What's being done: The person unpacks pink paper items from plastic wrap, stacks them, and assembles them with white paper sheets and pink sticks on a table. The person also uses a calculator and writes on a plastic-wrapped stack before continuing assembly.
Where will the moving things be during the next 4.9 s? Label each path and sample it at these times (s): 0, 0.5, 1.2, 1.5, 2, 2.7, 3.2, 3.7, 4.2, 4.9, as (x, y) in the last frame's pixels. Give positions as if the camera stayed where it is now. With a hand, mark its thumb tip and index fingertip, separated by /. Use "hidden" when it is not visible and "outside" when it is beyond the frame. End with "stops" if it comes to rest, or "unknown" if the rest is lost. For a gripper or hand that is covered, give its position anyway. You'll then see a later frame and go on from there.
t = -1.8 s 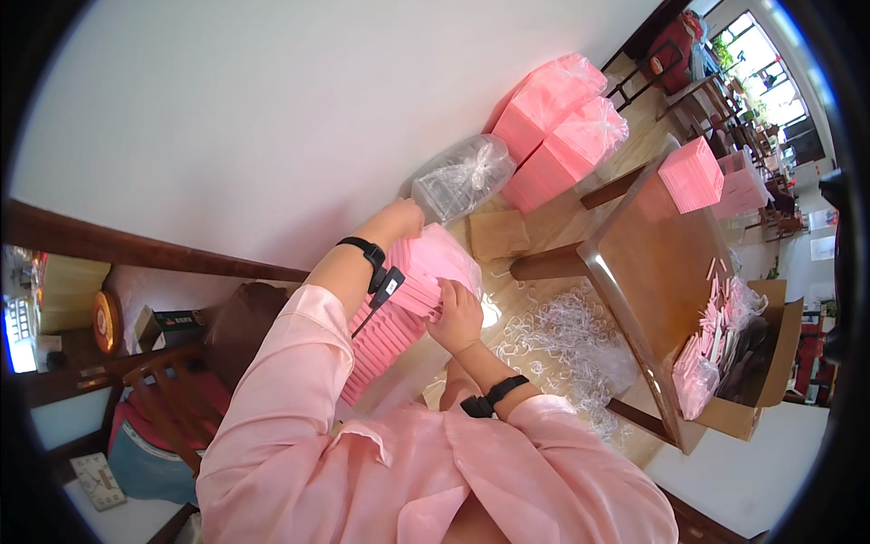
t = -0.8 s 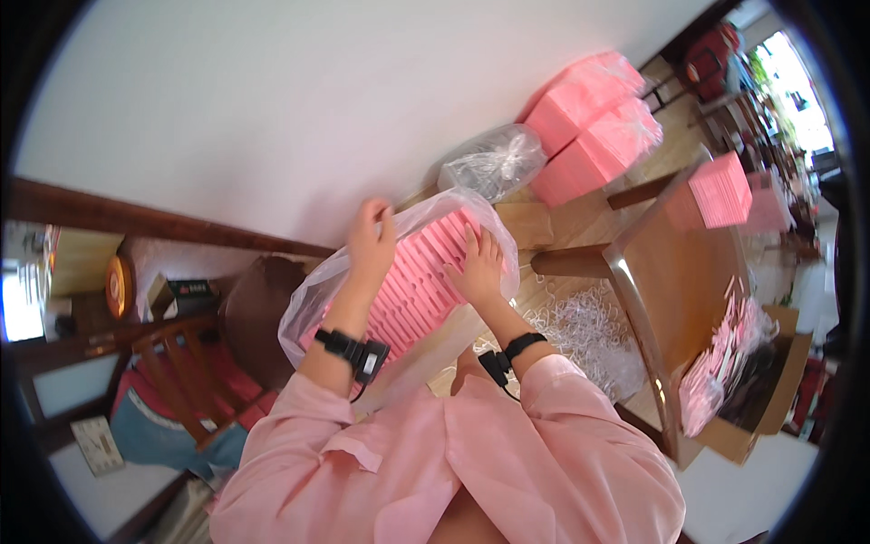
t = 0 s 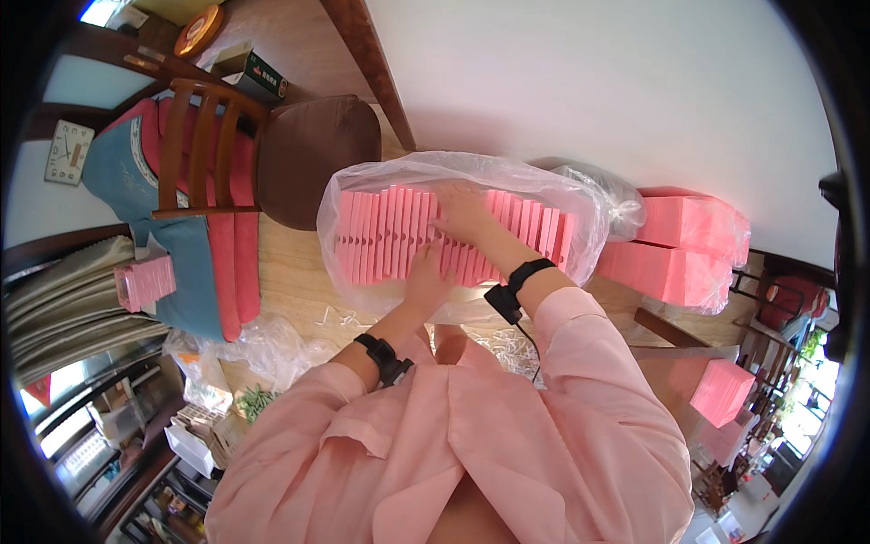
large clear plastic bag of pink boxes: (459, 237) (477, 236) (472, 244) (472, 241) (468, 233) (495, 228) stops
thick stack of pink eyelash boxes: (137, 284) (137, 284) (137, 284) (137, 284) (137, 284) (137, 284) (137, 284) (136, 283) (136, 300) (168, 275)
left hand: (451, 268)/(436, 237) (463, 259)/(464, 239) (448, 228)/(464, 234) (460, 220)/(477, 224) (463, 290)/(471, 275) (168, 310)/(166, 310) (134, 313)/(148, 314) (133, 305)/(141, 293) (142, 321)/(146, 311) (167, 303)/(173, 281)
right hand: (433, 220)/(433, 188) (483, 248)/(480, 227) (483, 232)/(476, 213) (471, 240)/(472, 229) (474, 256)/(476, 246) (261, 254)/(258, 253) (156, 270)/(162, 252) (129, 274)/(146, 258) (138, 301)/(140, 280) (161, 305)/(175, 254)

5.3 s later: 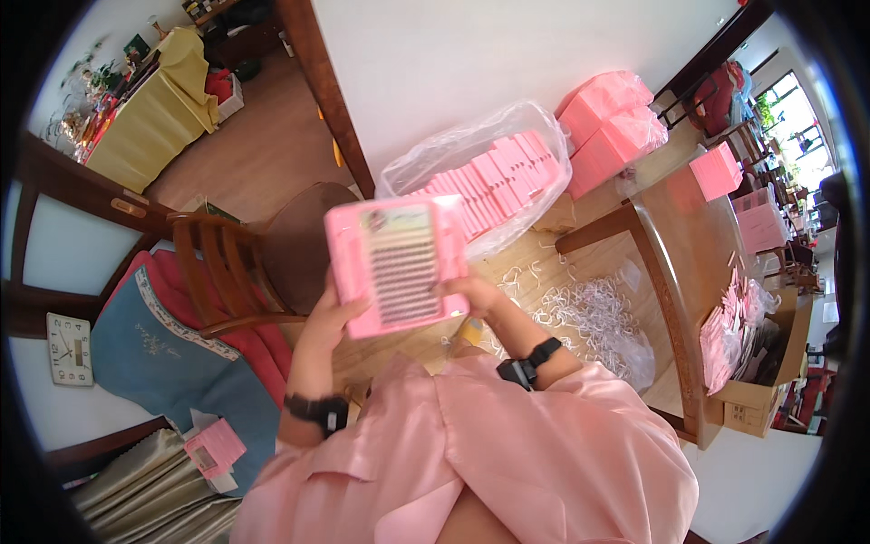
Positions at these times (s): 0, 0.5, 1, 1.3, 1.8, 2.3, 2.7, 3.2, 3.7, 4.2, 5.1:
large clear plastic bag of pink boxes: (483, 180) (467, 198) (466, 204) (463, 207) (476, 201) (479, 197) (478, 197) (471, 209) (457, 208) (458, 209) (482, 213)
thick stack of pink eyelash boxes: (398, 265) (589, 188) (546, 178) (507, 174) (493, 177) (487, 181) (487, 188) hidden hidden hidden hidden
left hand: (364, 301)/(350, 259) (498, 235)/(498, 219) (501, 246)/(495, 227) (504, 250)/(495, 228) (489, 248)/(478, 241) (485, 248)/(483, 236) (477, 187)/(469, 170) (498, 139)/(496, 154) (502, 141)/(503, 154) (485, 145)/(474, 151) (463, 177)/(463, 187)
right hand: (437, 293)/(424, 253) (612, 227)/(597, 208) (573, 202)/(559, 194) (533, 180)/(531, 166) (502, 193)/(525, 147) (475, 212)/(492, 173) (473, 214)/(480, 190) (536, 213)/(516, 208) (547, 206)/(527, 189) (521, 225)/(502, 216) (502, 256)/(486, 250)

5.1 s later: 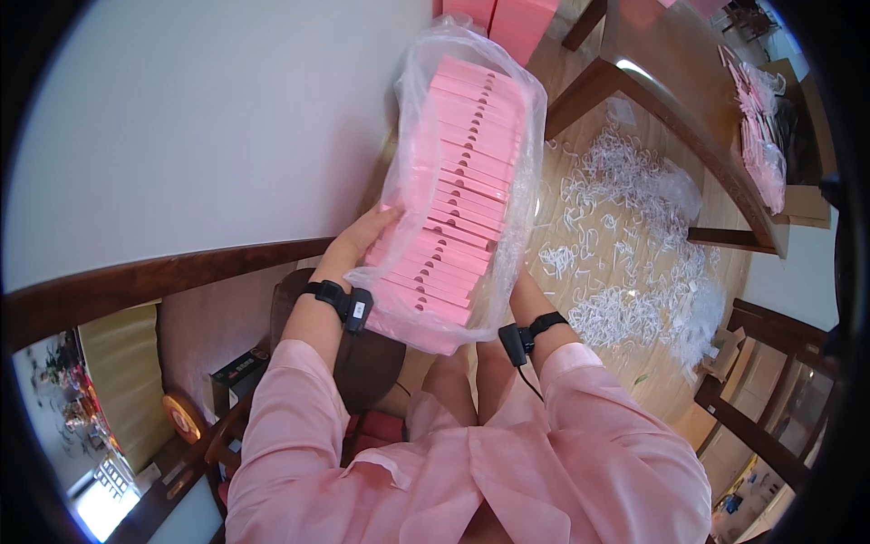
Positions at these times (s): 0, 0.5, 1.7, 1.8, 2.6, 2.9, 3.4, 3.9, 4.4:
large clear plastic bag of pink boxes: (451, 190) (444, 203) (437, 213) (437, 209) stops
left hand: (406, 202)/(414, 201) (379, 214)/(397, 223) (378, 368)/(384, 368) (372, 374)/(377, 375) (481, 503)/(474, 499) (610, 436)/(606, 440) (587, 433)/(588, 429) (542, 438)/(545, 433) (470, 514)/(470, 511)
right hand: (511, 230)/(487, 229) (513, 272)/(490, 273) (492, 55)/(500, 56) (493, 53)/(503, 55) (573, 39)/(563, 37) (622, 184)/(616, 180) (608, 193)/(603, 189) (524, 252)/(524, 248) (446, 345)/(447, 339)

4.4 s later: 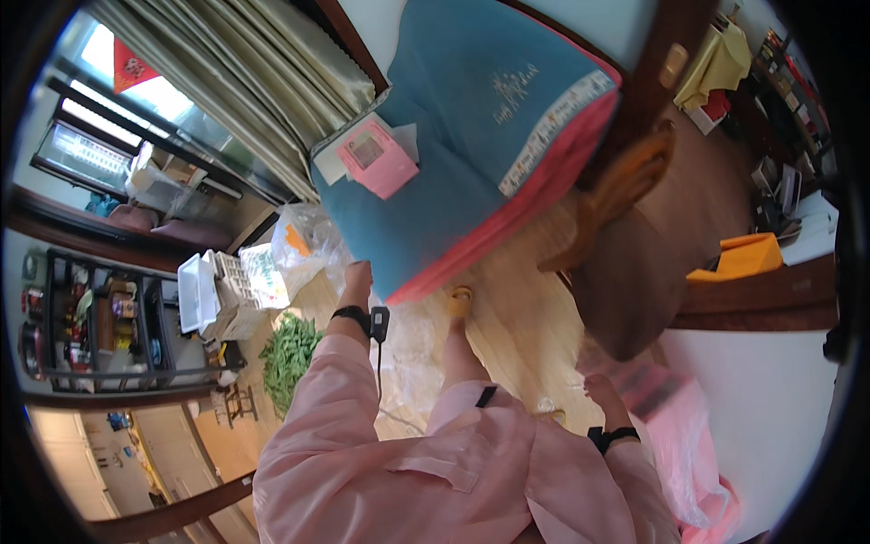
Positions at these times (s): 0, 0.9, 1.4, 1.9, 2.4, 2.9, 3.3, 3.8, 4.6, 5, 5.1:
thin stack of pink eyelash boxes: (370, 154) (367, 152) (417, 142) (652, 476) outside (704, 496) (704, 498) (676, 495) (699, 457) (704, 453) (706, 450)
left hand: (367, 264)/(370, 265) (354, 179)/(357, 183) (395, 183)/(395, 170) (615, 448)/(643, 432) (634, 462)/(630, 453) (640, 461)/(654, 450) (640, 467)/(658, 449) (638, 467)/(658, 451) (634, 476)/(653, 464) (649, 470)/(673, 454) (649, 467)/(673, 454)
right hand: (584, 380)/(583, 380) (533, 313)/(536, 315) (517, 258)/(524, 255) (626, 493)/(637, 482) outside (685, 503)/(687, 505) (687, 510)/(692, 508) (681, 502)/(698, 482) (690, 469)/(716, 463) (688, 460)/(719, 453) (685, 459)/(717, 450)

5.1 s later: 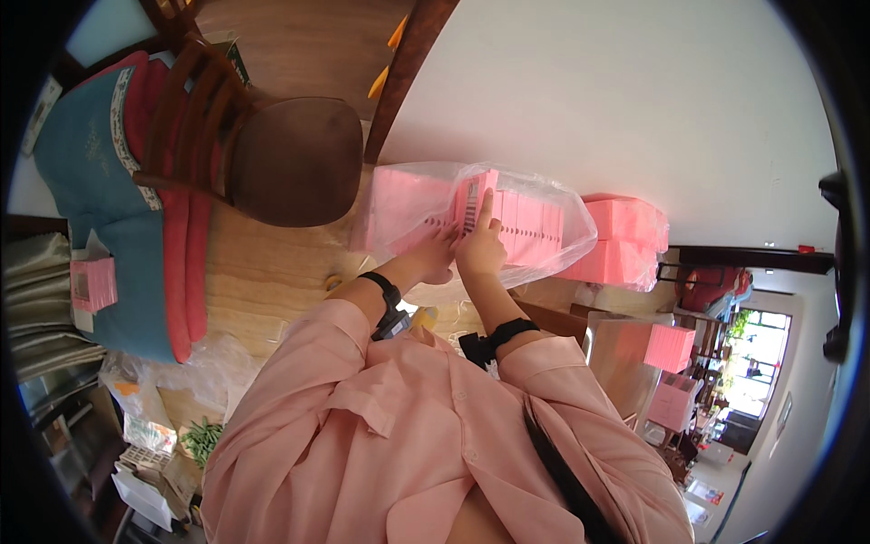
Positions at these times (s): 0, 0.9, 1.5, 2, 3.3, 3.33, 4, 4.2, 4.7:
thin stack of pink eyelash boxes: (473, 207) (462, 201) (455, 230) (455, 229) (442, 228) (441, 228) (424, 210) (425, 209) (434, 215)
left hand: (448, 271)/(462, 237) (448, 241)/(449, 200) (466, 207)/(461, 188) (457, 197)/(451, 184) (445, 200)/(430, 192) (444, 199)/(430, 191) (445, 186)/(434, 187) (444, 181)/(433, 185) (448, 189)/(442, 185)
right hand: (465, 233)/(492, 194) (453, 221)/(472, 191) (460, 250)/(494, 248) (447, 266)/(463, 257) (432, 270)/(441, 265) (432, 269)/(441, 264) (411, 251)/(418, 251) (414, 240)/(422, 245) (429, 246)/(433, 251)

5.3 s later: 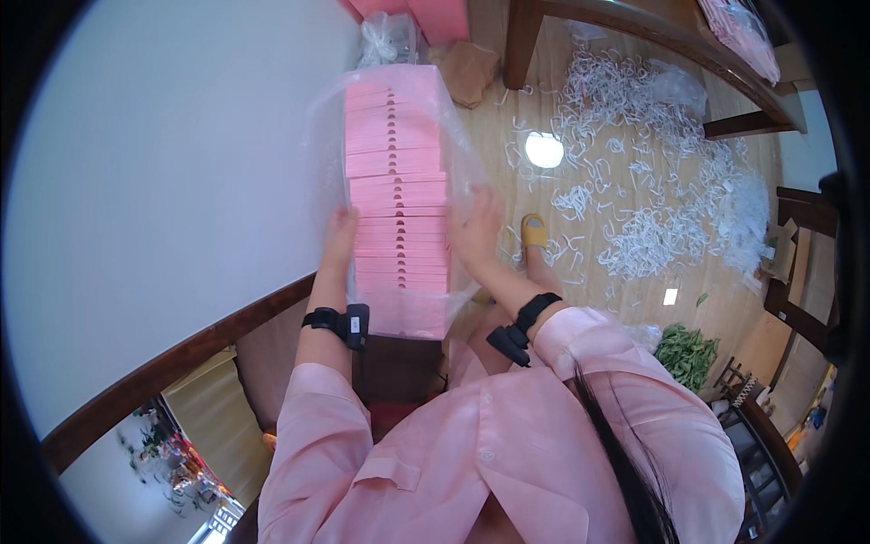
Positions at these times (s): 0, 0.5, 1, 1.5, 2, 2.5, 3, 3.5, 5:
large clear plastic bag of pink boxes: (397, 201) (397, 194) (394, 203) (390, 200) (397, 215) (415, 213) (411, 236) (404, 240) (411, 225)
left hand: (365, 212)/(358, 206) (366, 176)/(356, 165) (427, 356)/(417, 365) (392, 399)/(398, 395) (428, 362)/(419, 353) (416, 330)/(393, 315) (410, 327)/(394, 321) (421, 324)/(402, 320) (423, 278)/(401, 286)
right hand: (452, 208)/(481, 184) (427, 170)/(455, 147) (387, 70)/(388, 67) (396, 17)/(402, 18) (489, 86)/(482, 85) (574, 277)/(571, 279) (491, 321)/(489, 318) (423, 311)/(432, 313) (424, 296)/(435, 299)

